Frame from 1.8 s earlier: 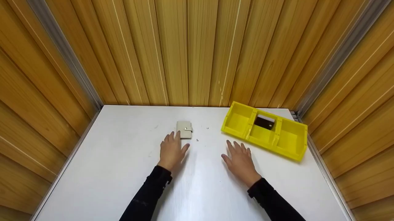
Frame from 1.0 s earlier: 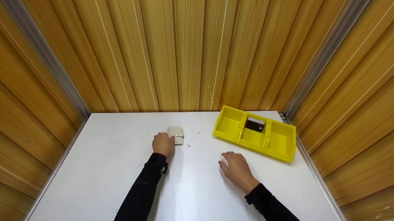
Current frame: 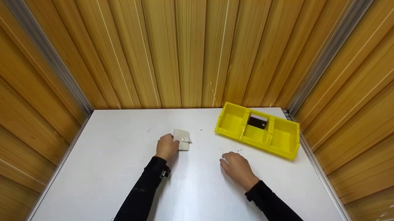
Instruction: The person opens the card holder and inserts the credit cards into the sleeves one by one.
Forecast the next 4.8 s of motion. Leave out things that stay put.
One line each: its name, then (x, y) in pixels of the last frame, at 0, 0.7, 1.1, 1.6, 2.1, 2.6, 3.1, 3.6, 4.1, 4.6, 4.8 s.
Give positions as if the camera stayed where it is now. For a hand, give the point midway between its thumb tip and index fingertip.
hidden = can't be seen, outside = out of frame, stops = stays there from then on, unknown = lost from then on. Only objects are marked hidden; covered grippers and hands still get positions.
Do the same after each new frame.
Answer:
beige card holder: (181, 140) (192, 151) (200, 153) (202, 157) (203, 158) (200, 158) (200, 157) (204, 159) stops
left hand: (179, 143) (190, 152) (199, 156) (201, 162) stops
right hand: (225, 161) (220, 161) (211, 161) (209, 163) (213, 165) (215, 165) (221, 161) (217, 159) stops

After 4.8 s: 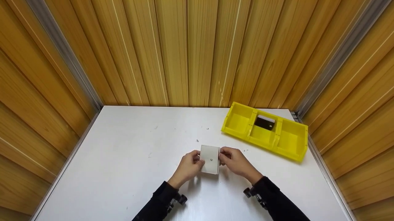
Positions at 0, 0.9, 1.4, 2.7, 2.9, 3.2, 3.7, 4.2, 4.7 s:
beige card holder: (210, 160) (212, 163) (215, 162) (210, 168) stops
left hand: (207, 161) (210, 163) (206, 157) (198, 162) (196, 162) (195, 164) (193, 165) stops
right hand: (220, 158) (219, 160) (224, 159) (228, 162) (228, 163) (227, 163) (227, 164) (227, 159) (220, 159)

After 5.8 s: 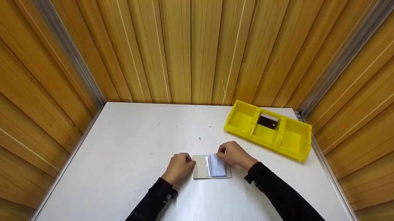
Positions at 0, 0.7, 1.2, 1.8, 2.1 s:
right hand: (222, 157) (209, 156) (203, 160) (206, 158) (218, 150)

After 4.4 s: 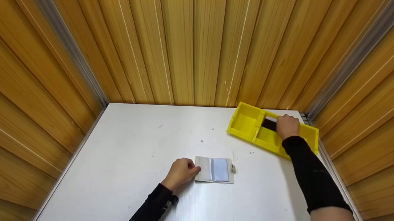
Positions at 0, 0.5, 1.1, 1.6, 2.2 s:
black credit card: (272, 125) (272, 124) (273, 123) (276, 119) (254, 118)
right hand: (284, 124) (284, 124) (286, 124) (288, 125) (266, 126)

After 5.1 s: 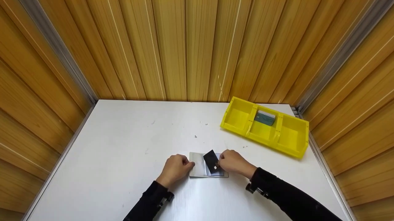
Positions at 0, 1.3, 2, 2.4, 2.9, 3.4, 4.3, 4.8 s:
black credit card: (212, 161) (207, 163) (204, 163) (202, 163) stops
right hand: (225, 168) (219, 171) (215, 172) (214, 173) (212, 173) (212, 172) (212, 169) (221, 153)

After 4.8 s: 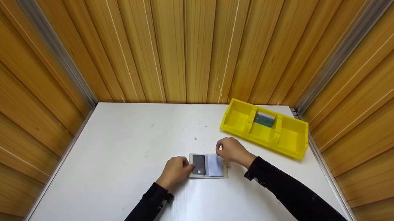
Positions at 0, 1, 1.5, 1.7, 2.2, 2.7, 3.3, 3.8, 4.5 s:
right hand: (221, 155) (221, 159) (221, 158) (221, 158) (220, 158) (221, 158) (218, 155) (214, 154) (205, 153)

